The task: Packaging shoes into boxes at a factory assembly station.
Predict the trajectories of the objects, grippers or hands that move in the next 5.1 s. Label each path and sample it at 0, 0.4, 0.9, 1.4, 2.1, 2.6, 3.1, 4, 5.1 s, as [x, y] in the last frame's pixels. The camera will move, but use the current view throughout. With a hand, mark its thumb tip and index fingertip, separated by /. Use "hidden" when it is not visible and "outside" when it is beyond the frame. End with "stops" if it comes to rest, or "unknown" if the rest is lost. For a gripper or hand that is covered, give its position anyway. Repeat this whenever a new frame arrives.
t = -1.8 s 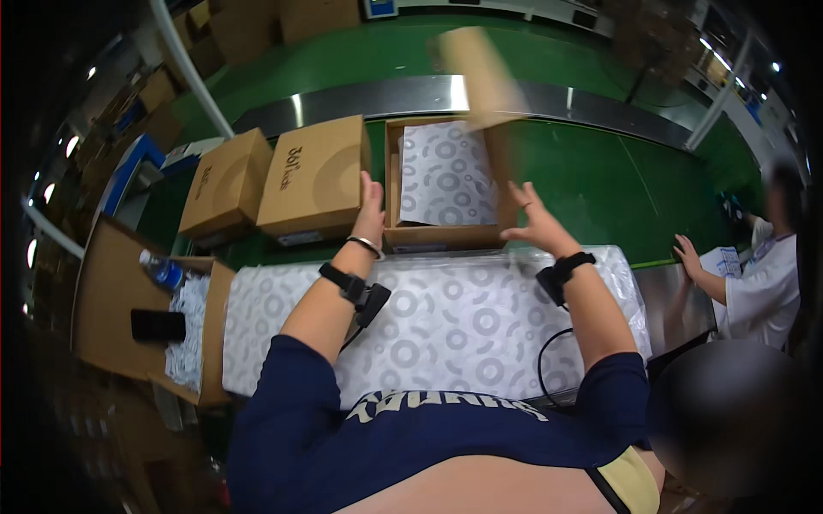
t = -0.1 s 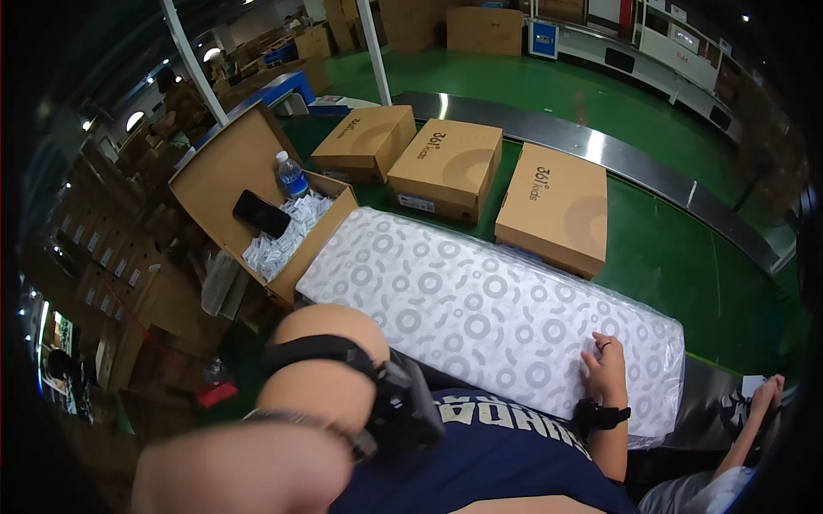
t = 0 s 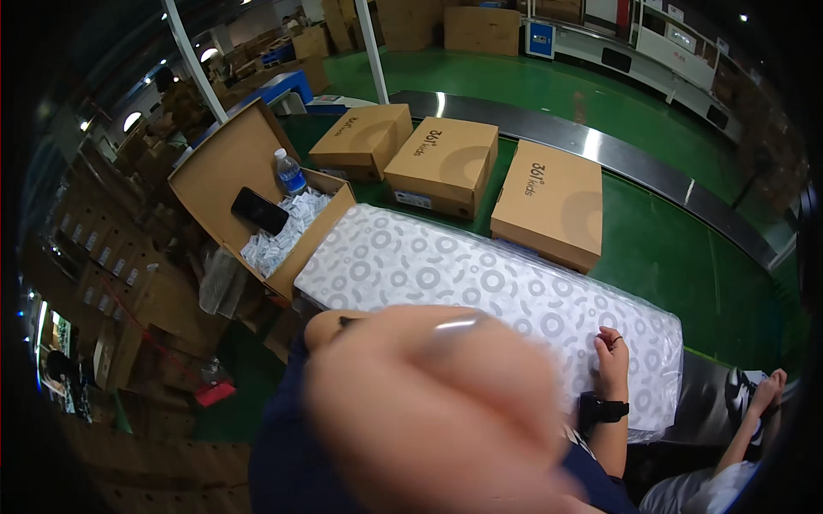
left hand: outside outside outside outside outside outside outside outside [472, 329]/[468, 329]

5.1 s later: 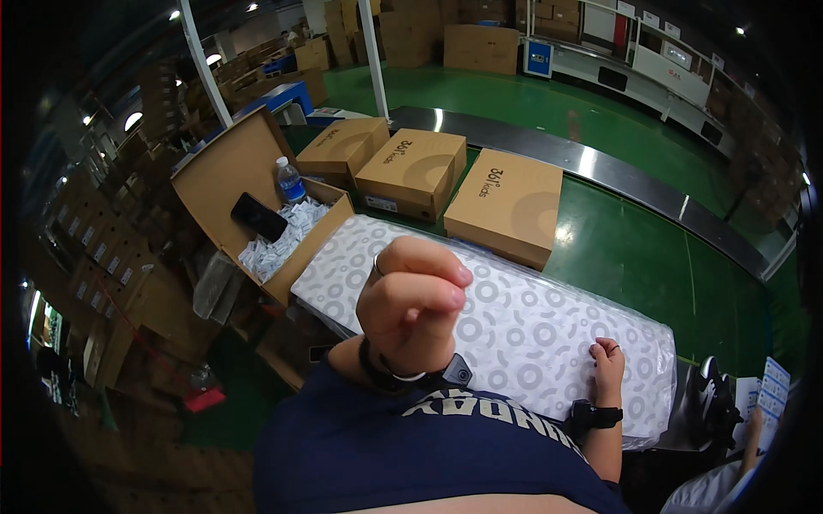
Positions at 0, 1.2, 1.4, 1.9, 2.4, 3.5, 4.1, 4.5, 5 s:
left hand: [454, 295]/[450, 294] outside/[681, 439] [614, 486]/[639, 432] [636, 466]/[623, 449] [618, 460]/[611, 447] [600, 449]/[613, 424] [645, 453]/[643, 444] [635, 448]/[635, 436] [649, 432]/[640, 435]

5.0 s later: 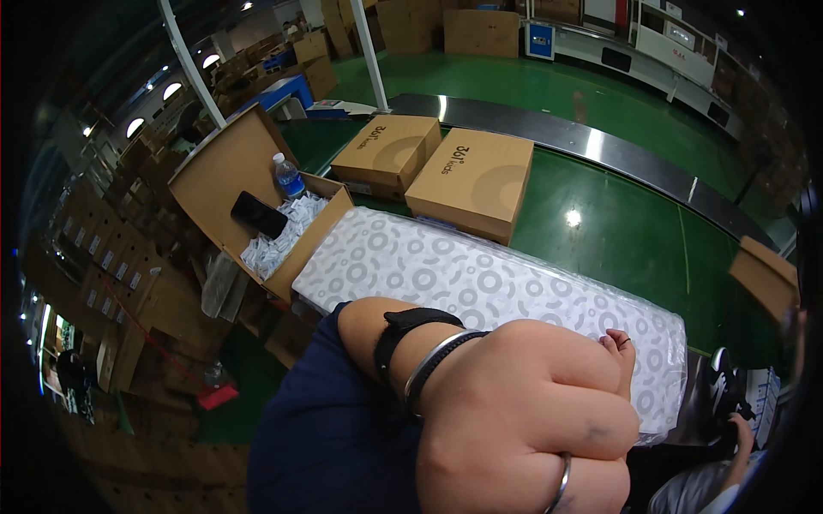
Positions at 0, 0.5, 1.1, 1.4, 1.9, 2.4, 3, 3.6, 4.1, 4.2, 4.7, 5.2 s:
left hand: [621, 475]/[611, 477] [586, 461]/[586, 447] [581, 450]/[581, 439] [610, 485]/[608, 472] [592, 484]/[582, 461] [603, 481]/[604, 468] [591, 465]/[599, 457] [607, 493]/[606, 481] [574, 465]/[573, 452] [610, 494]/[609, 481] [574, 455]/[578, 446] [620, 487]/[617, 480]

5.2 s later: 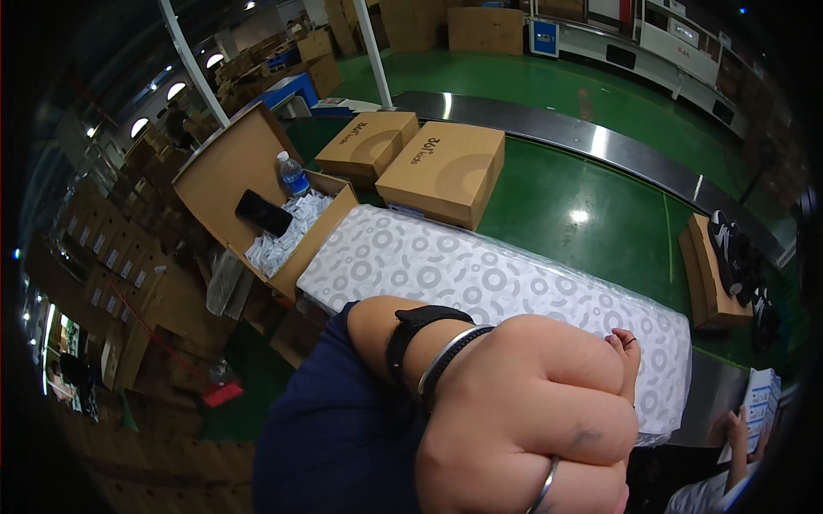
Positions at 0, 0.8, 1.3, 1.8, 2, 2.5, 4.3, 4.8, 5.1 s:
left hand: [616, 490]/[613, 482] [584, 460]/[581, 445] [561, 465]/[555, 444] [610, 475]/[600, 468] [600, 463]/[580, 439] [611, 483]/[608, 476] [628, 482]/[633, 468] [634, 492]/[638, 477] [635, 409]/[616, 438]

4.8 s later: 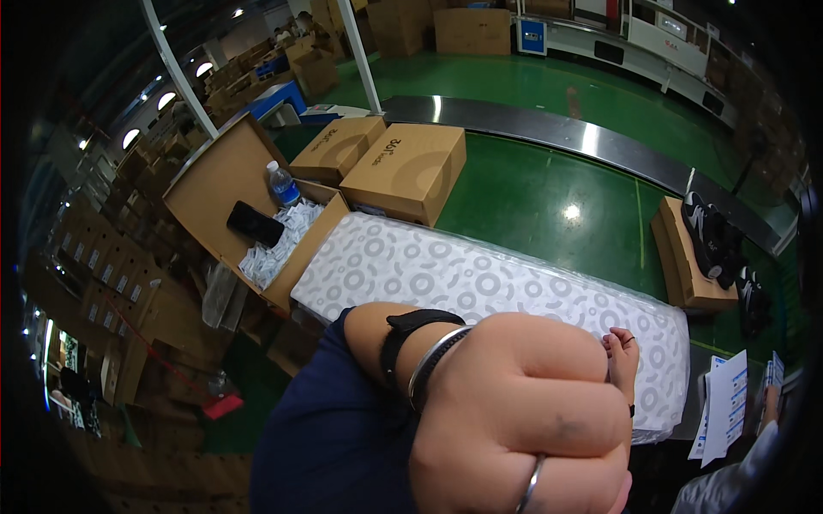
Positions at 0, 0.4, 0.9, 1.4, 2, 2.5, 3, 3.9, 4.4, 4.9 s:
left hand: [616, 495]/[618, 481] [616, 416]/[597, 444] [611, 430]/[608, 425] [590, 483]/[594, 469] [622, 399]/[599, 423] [621, 431]/[602, 435] [628, 421]/[606, 434] [616, 279]/[631, 248] [483, 333]/[486, 306] [503, 339]/[506, 317]

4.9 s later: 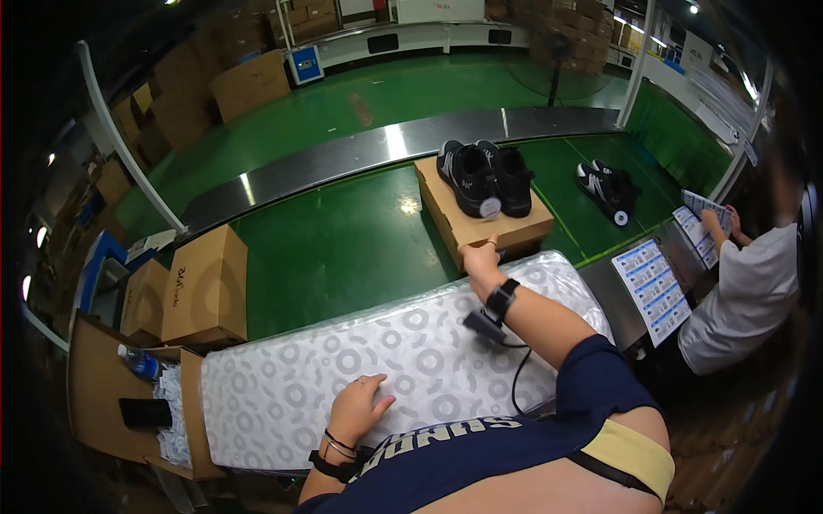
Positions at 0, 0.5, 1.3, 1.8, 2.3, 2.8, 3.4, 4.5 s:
black and white sneaker: [468, 177] [453, 232] [390, 392] [379, 367] [379, 371] hidden hidden hidden
black and white sneaker: [509, 176] [509, 176] [509, 176] [509, 176] [509, 176] [509, 176] [490, 183] [444, 373]
patterned white tissue paper sheet: [399, 362] [399, 362] [399, 362] [399, 362] [358, 384] [338, 320] [436, 368] [475, 351]
left hand: [391, 397]/[381, 377] [412, 367]/[388, 327] [275, 402]/[263, 393] [252, 417]/[228, 413] [249, 420]/[224, 414] [388, 419]/[390, 370] [399, 393]/[400, 354] [387, 375]/[386, 338]
right hand: [460, 245]/[499, 232] [468, 208]/[467, 190] [380, 337]/[384, 328] [361, 323]/[366, 314] [364, 344]/[373, 319] [330, 327]/[323, 295] [498, 190]/[521, 173] [579, 333]/[582, 327]

